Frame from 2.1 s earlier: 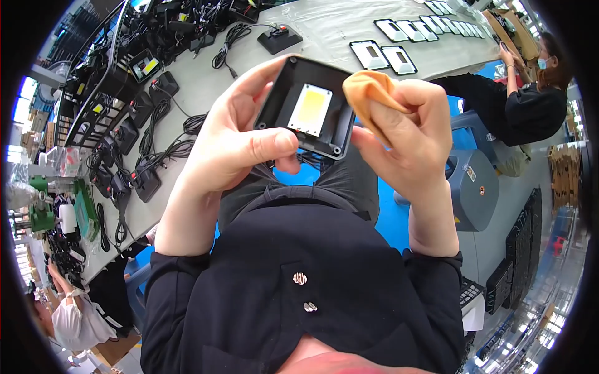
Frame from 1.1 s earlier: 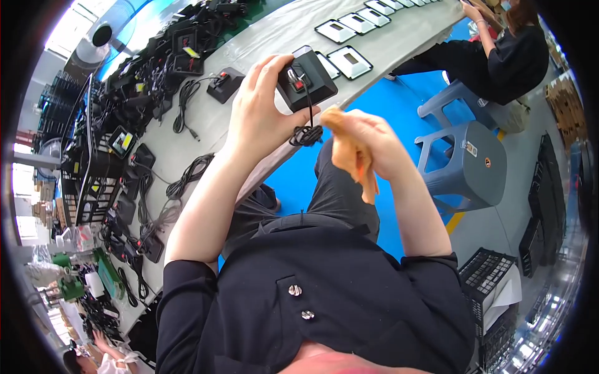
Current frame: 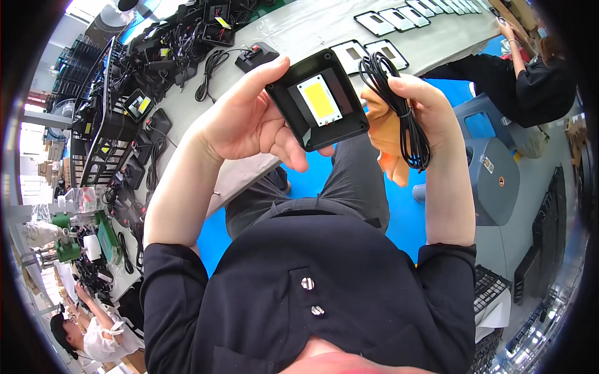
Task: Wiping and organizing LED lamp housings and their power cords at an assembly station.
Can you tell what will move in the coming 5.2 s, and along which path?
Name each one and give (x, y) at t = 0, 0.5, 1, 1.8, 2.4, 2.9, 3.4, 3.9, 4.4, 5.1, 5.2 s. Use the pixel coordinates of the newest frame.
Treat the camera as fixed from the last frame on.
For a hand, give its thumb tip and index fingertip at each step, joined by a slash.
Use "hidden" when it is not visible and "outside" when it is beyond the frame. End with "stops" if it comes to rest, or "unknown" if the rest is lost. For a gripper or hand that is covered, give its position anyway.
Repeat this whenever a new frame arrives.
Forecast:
orange wiping cloth: (386, 136) (364, 96) (300, 68) (258, 108) stops
black LED lamp housing with cord: (316, 100) (266, 120) (228, 120) (207, 151) (246, 156) (235, 159) (225, 150) (196, 157) (189, 151) (212, 161) (210, 162)
left hand: (271, 51)/(333, 100) (203, 155)/(275, 105) (171, 130)/(228, 100) (178, 143)/(227, 121) (175, 149)/(225, 137) (187, 144)/(231, 130) (188, 158)/(211, 119) (169, 157)/(198, 121) (179, 153)/(190, 129) (220, 164)/(200, 136) (218, 162)/(199, 137)
right hand: (390, 78)/(371, 105) (363, 48)/(341, 56) (290, 69)/(297, 61) (194, 177)/(211, 145) (247, 121)/(237, 104) (268, 154)/(222, 155) (237, 155)/(230, 141) (236, 173)/(208, 167) (243, 174)/(232, 145) (247, 213)/(237, 187) (247, 215)/(238, 191)

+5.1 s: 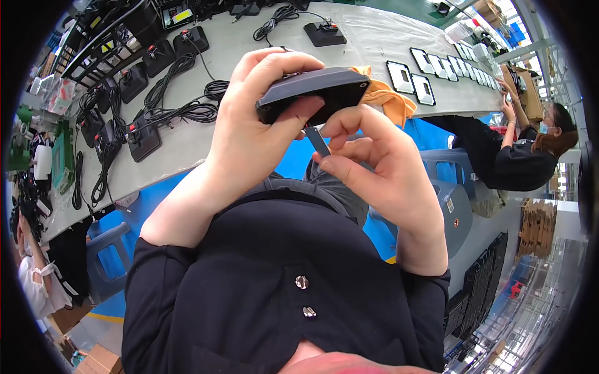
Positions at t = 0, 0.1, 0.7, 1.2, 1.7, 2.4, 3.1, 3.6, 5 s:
black LED lamp housing with cord: (314, 95) (314, 96) (329, 115) (332, 119) (329, 120) (340, 127) (339, 136) (318, 116) (347, 117)
left hand: (314, 104)/(312, 66) (312, 100)/(312, 66) (306, 153)/(329, 107) (311, 157)/(331, 108) (309, 157)/(329, 97) (339, 178)/(335, 100) (325, 186)/(339, 118) (300, 125)/(308, 85) (290, 75)/(344, 87)
right hand: (330, 162)/(332, 133) (332, 164)/(332, 137) (354, 147)/(337, 130) (356, 153)/(329, 127) (349, 164)/(326, 133) (353, 158)/(346, 132) (359, 169)/(347, 143) (330, 164)/(330, 121) (353, 160)/(398, 76)

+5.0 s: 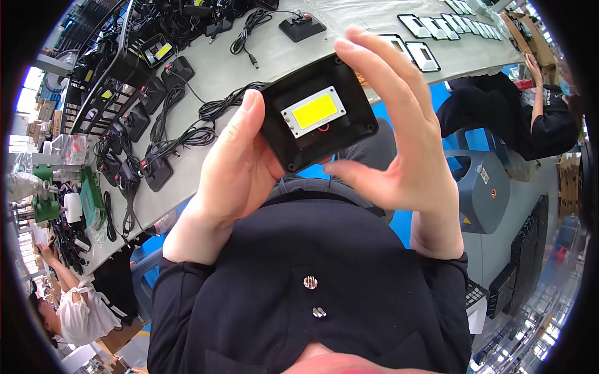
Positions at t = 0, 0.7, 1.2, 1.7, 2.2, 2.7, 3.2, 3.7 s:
orange wiping cloth: (362, 79) (362, 79) (367, 52) (352, 120) (394, 189) (443, 153) (438, 118) (376, 100)
black LED lamp housing with cord: (316, 112) (277, 52) (293, 73) (310, 84) (390, 141) (439, 90) (392, 78) (329, 73)
black-rimmed reflector cover: (393, 45) (393, 45) (393, 45) (393, 45) (393, 45) (393, 45) (341, 68) hidden
left hand: (239, 90)/(308, 80) (272, 82)/(258, 37) (278, 110)/(271, 59) (298, 126)/(286, 64) (378, 145)/(367, 132) (391, 71)/(389, 28) (341, 90)/(318, 40) (335, 95)/(299, 43)
right hand: (335, 156)/(347, 51) (365, 91)/(381, 30) (364, 66)/(362, 53) (374, 123)/(362, 100) (379, 155)/(374, 139) (444, 107)/(435, 122) (405, 66)/(417, 103) (334, 57)/(346, 81)

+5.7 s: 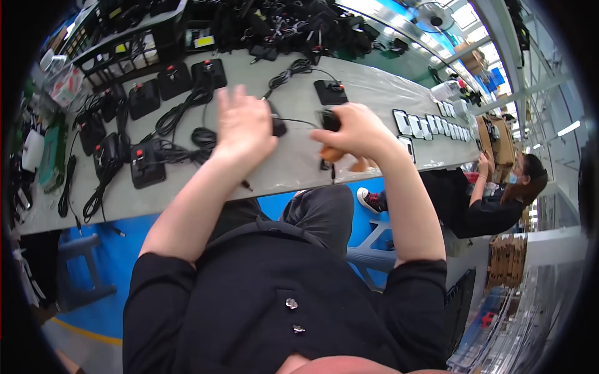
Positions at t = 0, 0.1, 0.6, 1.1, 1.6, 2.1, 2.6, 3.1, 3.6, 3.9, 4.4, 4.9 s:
orange wiping cloth: (341, 156) (344, 126) (374, 136) (398, 252) (422, 214) (387, 202) (402, 191) (409, 217) (410, 240) (438, 221) (431, 210) (416, 208)
black LED lamp housing with cord: (274, 122) (235, 109) stops
black LED lamp housing with cord: (330, 92) (325, 88) (359, 104) (378, 198) (373, 186) (366, 181) (370, 185) (375, 181) (397, 199) (394, 192) (389, 184) (390, 178)
left hand: (268, 134)/(255, 107) (239, 126)/(219, 96) (251, 122)/(245, 76) (373, 250)/(429, 157) (374, 217)/(420, 163) (367, 212)/(408, 169) (372, 210)/(415, 177) (382, 218)/(420, 161) (401, 239)/(435, 165) (394, 220)/(433, 173) (392, 208)/(433, 173) (393, 202)/(430, 171)
right hand: (316, 136)/(334, 134) (318, 96)/(327, 88) (379, 93)/(368, 98) (409, 193)/(388, 179) (416, 219)/(432, 199) (388, 215)/(395, 205) (396, 206)/(405, 199) (410, 234)/(416, 224) (424, 197)/(407, 190) (432, 227)/(444, 215) (419, 220)/(431, 217) (416, 214)/(419, 209)

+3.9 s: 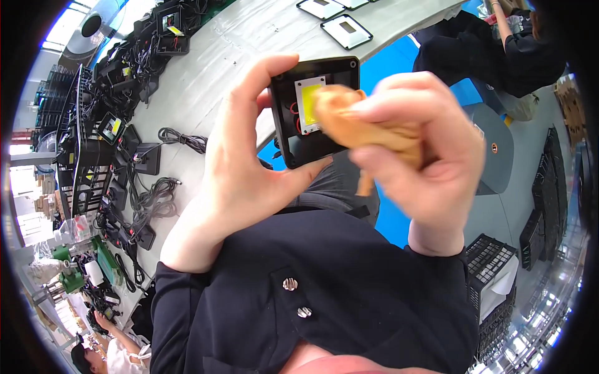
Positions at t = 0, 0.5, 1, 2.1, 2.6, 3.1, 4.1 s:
orange wiping cloth: (365, 126) (339, 114) (295, 135) (387, 178) (402, 152) (408, 140) (276, 45)
black LED lamp housing with cord: (314, 110) (286, 113) (285, 104) (354, 130) (430, 90) (427, 83) (227, 120)
black-rimmed reflector cover: (346, 32) (346, 32) (346, 32) (346, 32) (346, 32) (314, 53) (225, 126)
left hand: (317, 157)/(284, 55) (300, 144)/(251, 69) (298, 134)/(256, 67) (344, 183)/(330, 73) (352, 57)/(351, 25) (314, 81)/(313, 54) (247, 139)/(199, 96)
right hand: (363, 144)/(369, 106) (333, 145)/(335, 131) (307, 142)/(301, 134) (365, 112)/(335, 103) (429, 100)/(415, 88) (436, 86)/(410, 71) (247, 96)/(241, 99)

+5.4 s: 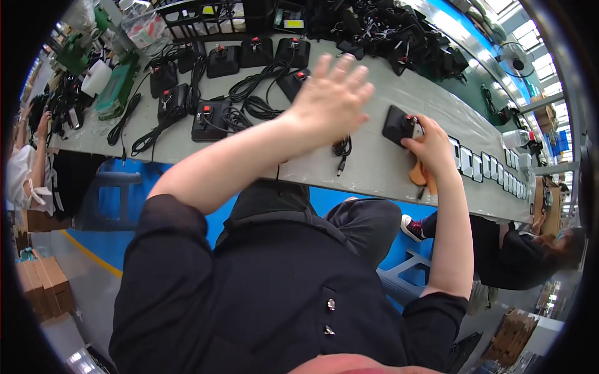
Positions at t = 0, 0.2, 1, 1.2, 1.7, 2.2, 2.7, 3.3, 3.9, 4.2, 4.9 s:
orange wiping cloth: (422, 176) (410, 140) (350, 116) (351, 117) (407, 166) (437, 238) (432, 214) (425, 198) (429, 209) (427, 229) (427, 213)
black LED lamp housing with cord: (401, 126) (380, 96) (303, 74) (307, 75) (300, 80) (300, 80) (300, 80) (300, 80) (300, 80) (300, 80) hidden
black LED lamp housing with cord: hidden hidden hidden hidden hidden hidden hidden hidden outside outside (411, 74)
black LED lamp housing with cord: hidden hidden hidden hidden hidden hidden hidden hidden hidden outside (432, 185)
left hand: (363, 115)/(368, 84) (320, 105)/(319, 85) (291, 106)/(290, 93) (300, 120)/(303, 87) outside outside outside (271, 2)/(264, 0) unknown
right hand: (407, 141)/(414, 118) (391, 107)/(396, 84) (313, 91)/(317, 67) (315, 91)/(317, 67) (412, 143)/(416, 125) (455, 221)/(455, 217) (447, 201)/(448, 197) (439, 188)/(442, 180) (432, 214)/(433, 213) (434, 227)/(435, 224) (440, 192)/(443, 183)

